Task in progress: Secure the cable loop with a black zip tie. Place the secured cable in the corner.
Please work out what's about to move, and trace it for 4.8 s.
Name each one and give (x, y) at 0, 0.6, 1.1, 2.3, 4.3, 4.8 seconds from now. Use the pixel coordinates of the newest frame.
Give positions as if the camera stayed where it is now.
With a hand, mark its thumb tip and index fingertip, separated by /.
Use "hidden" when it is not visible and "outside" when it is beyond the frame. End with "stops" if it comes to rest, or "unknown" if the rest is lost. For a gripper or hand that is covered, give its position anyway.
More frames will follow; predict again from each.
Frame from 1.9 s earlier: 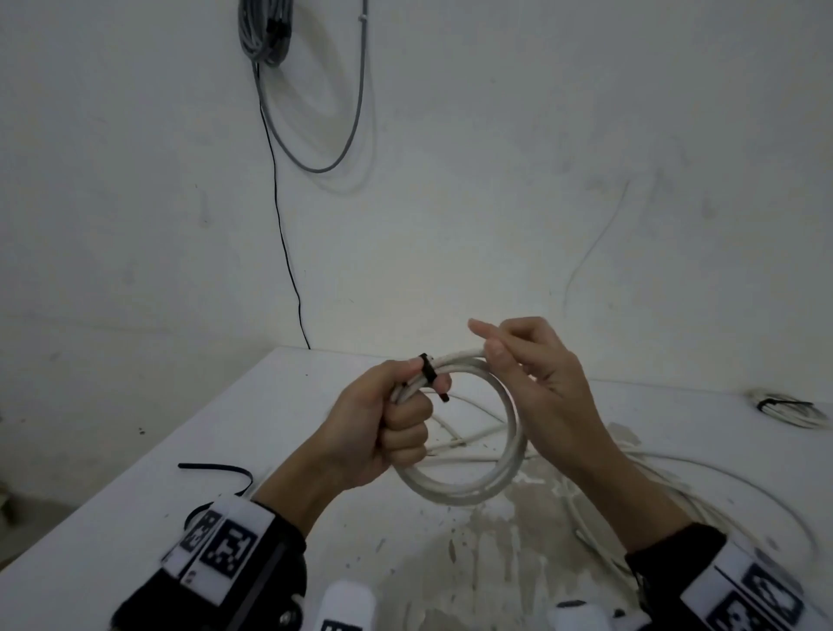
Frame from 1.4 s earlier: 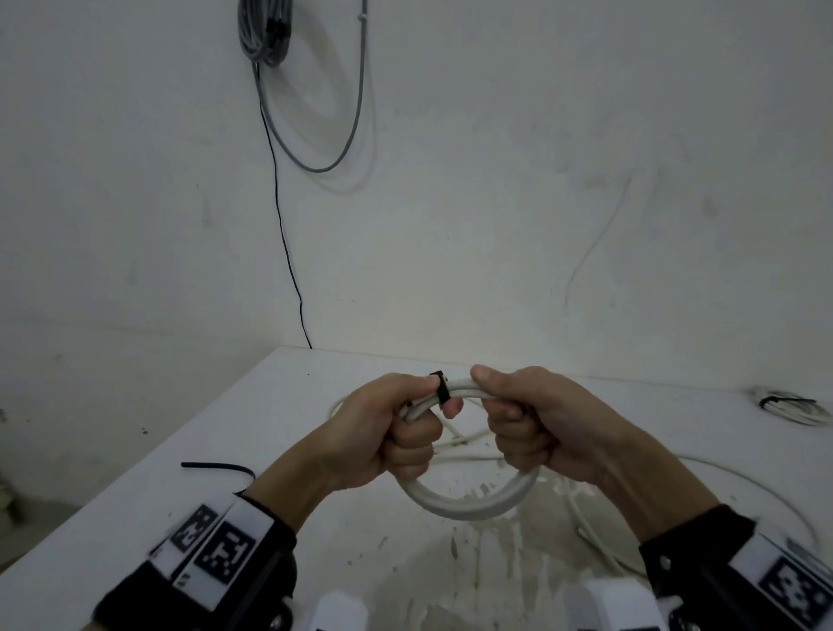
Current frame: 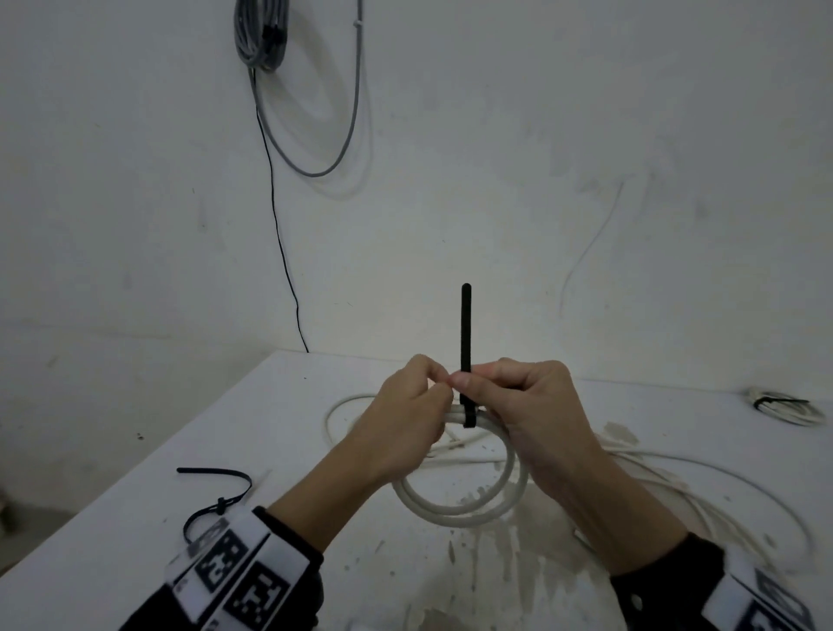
coiled white cable: (461, 466) (466, 453) (472, 452) (487, 426) hidden hidden
black zip tie: (466, 371) (454, 370) (458, 381) (502, 318) hidden (800, 369)
left hand: (439, 379)/(450, 390) (431, 352)/(447, 379) (454, 345)/(465, 405) (505, 345)/(508, 398) unknown
right hand: (454, 378)/(446, 380) (461, 367)/(446, 368) (463, 388)/(464, 391) (482, 324)/(482, 344) unknown

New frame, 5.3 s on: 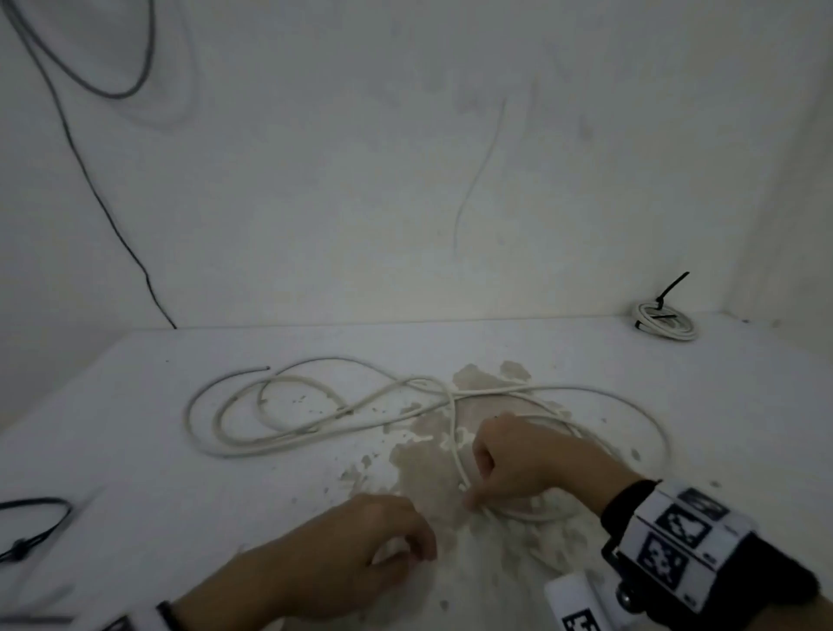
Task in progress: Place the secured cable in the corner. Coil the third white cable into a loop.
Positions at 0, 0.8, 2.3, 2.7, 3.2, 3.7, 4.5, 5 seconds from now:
white cable: hidden (296, 438) (154, 278) (188, 288) (198, 319) (113, 301) (187, 317) (217, 331)

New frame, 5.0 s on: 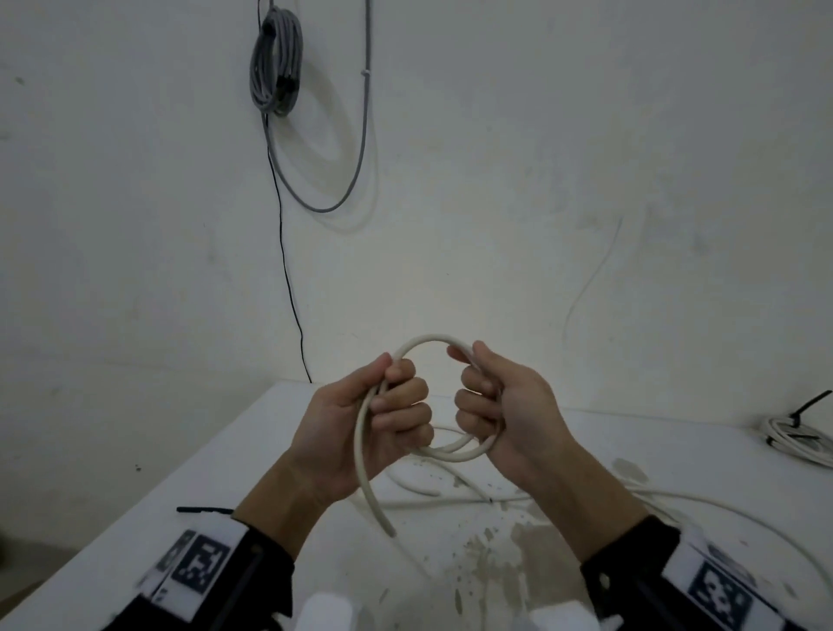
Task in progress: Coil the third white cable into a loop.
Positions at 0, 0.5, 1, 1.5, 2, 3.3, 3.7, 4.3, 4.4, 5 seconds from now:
white cable: (432, 397) (437, 352) (398, 344) (435, 370) (440, 372) (458, 389) (421, 364) (414, 376) (414, 373) (454, 411)
left hand: (401, 362)/(416, 379) (388, 300)/(381, 353) (350, 284)/(334, 337) (457, 376)/(436, 418) (415, 351)/(454, 399) (436, 325)/(407, 373) (401, 316)/(371, 376) (365, 309)/(339, 370) (388, 316)/(357, 371) (478, 451)/(461, 473)
right hand: (474, 342)/(447, 356) (488, 329)/(428, 358) (485, 406)/(552, 415) (518, 351)/(516, 354) (412, 398)/(404, 381) (453, 314)/(460, 335) (472, 338)/(423, 358) (489, 399)/(525, 430) (505, 396)/(506, 409) (479, 367)/(467, 371)

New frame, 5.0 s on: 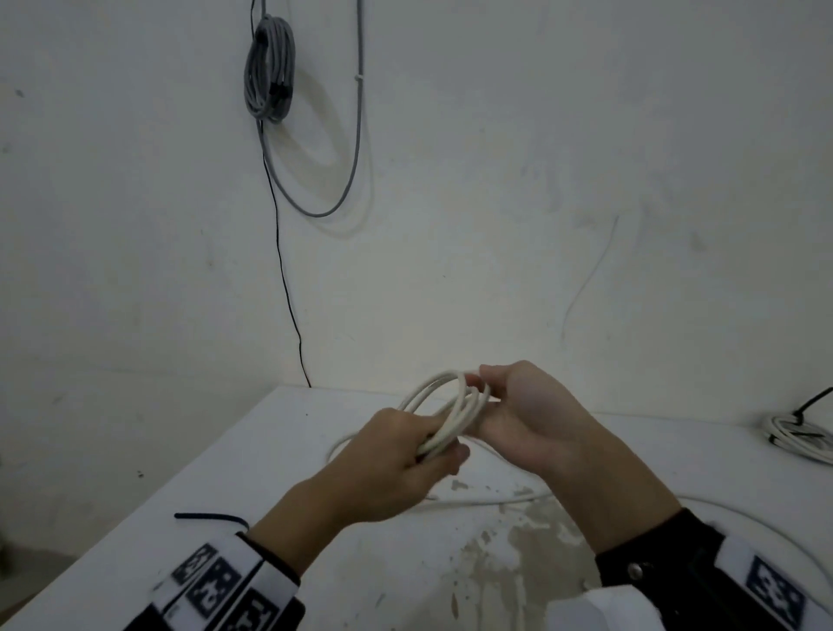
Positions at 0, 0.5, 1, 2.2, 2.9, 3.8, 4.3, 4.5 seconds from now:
white cable: (445, 414) (447, 432) (461, 417) (452, 422) (455, 509) (420, 476) (416, 471) (400, 463)
left hand: (469, 454)/(451, 476) (435, 404)/(437, 422) (433, 366)/(447, 404) (425, 366)/(416, 424) (436, 369)/(431, 449) (422, 330)/(426, 354) (405, 374)/(394, 430) (378, 376)/(372, 429)
right hand: (471, 370)/(458, 374) (461, 330)/(450, 393) (479, 332)/(495, 387) (484, 355)/(508, 407) (438, 395)/(434, 432) (422, 408)/(419, 438) (419, 395)/(410, 410) (415, 370)/(431, 435)

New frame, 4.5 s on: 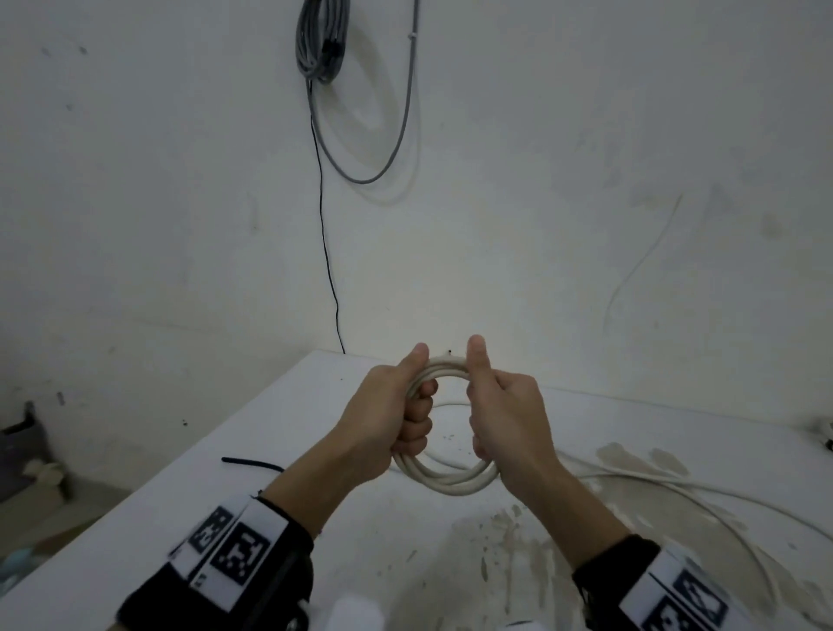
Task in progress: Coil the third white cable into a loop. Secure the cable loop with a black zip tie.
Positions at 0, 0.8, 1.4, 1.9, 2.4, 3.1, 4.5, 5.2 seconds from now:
white cable: (446, 427) (190, 558) (289, 512) (409, 502) (405, 509) (492, 470) (507, 474) (509, 475)
black zip tie: hidden (244, 539) (336, 447) (424, 469) (431, 461) (465, 411) (508, 419) (517, 442)
left hand: (428, 340)/(422, 391) (215, 457)/(183, 507) (273, 425)/(276, 476) (399, 418)/(405, 472) (406, 438)/(404, 478) (474, 394)/(480, 451) (516, 407)/(502, 448) (509, 421)/(493, 449)
right hand: (467, 337)/(477, 402) (300, 535)/(297, 529) (397, 429)/(379, 428) (458, 451)/(455, 460) (482, 442)/(467, 442) (478, 413)/(462, 368) (514, 402)/(511, 431) (522, 430)/(503, 404)

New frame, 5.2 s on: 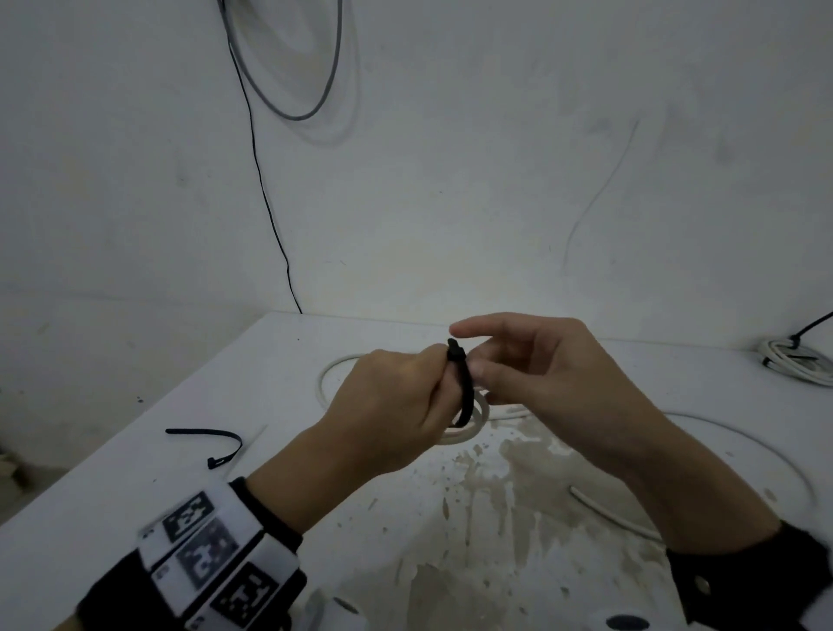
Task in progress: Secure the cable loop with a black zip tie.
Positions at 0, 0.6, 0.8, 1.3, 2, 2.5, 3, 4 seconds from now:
white cable: (456, 414) (478, 462) (482, 457) (469, 438) (469, 420) (451, 407) (468, 379) (459, 401)
black zip tie: (462, 380) (507, 415) (511, 392) (486, 358) (459, 319) (435, 304) (478, 308) (474, 323)
left hand: (453, 359)/(439, 390) (490, 393)/(466, 422) (497, 384)/(468, 423) (510, 372)/(457, 420) (467, 326)/(456, 399) (439, 299)/(434, 368) (406, 298)/(448, 350) (478, 337)/(472, 405)
right hand: (467, 367)/(446, 341) (524, 353)/(497, 366) (539, 319)/(516, 329) (490, 369)/(510, 389) (501, 335)/(472, 332) (450, 346)/(465, 375) (487, 318)/(501, 366) (486, 310)/(453, 345)

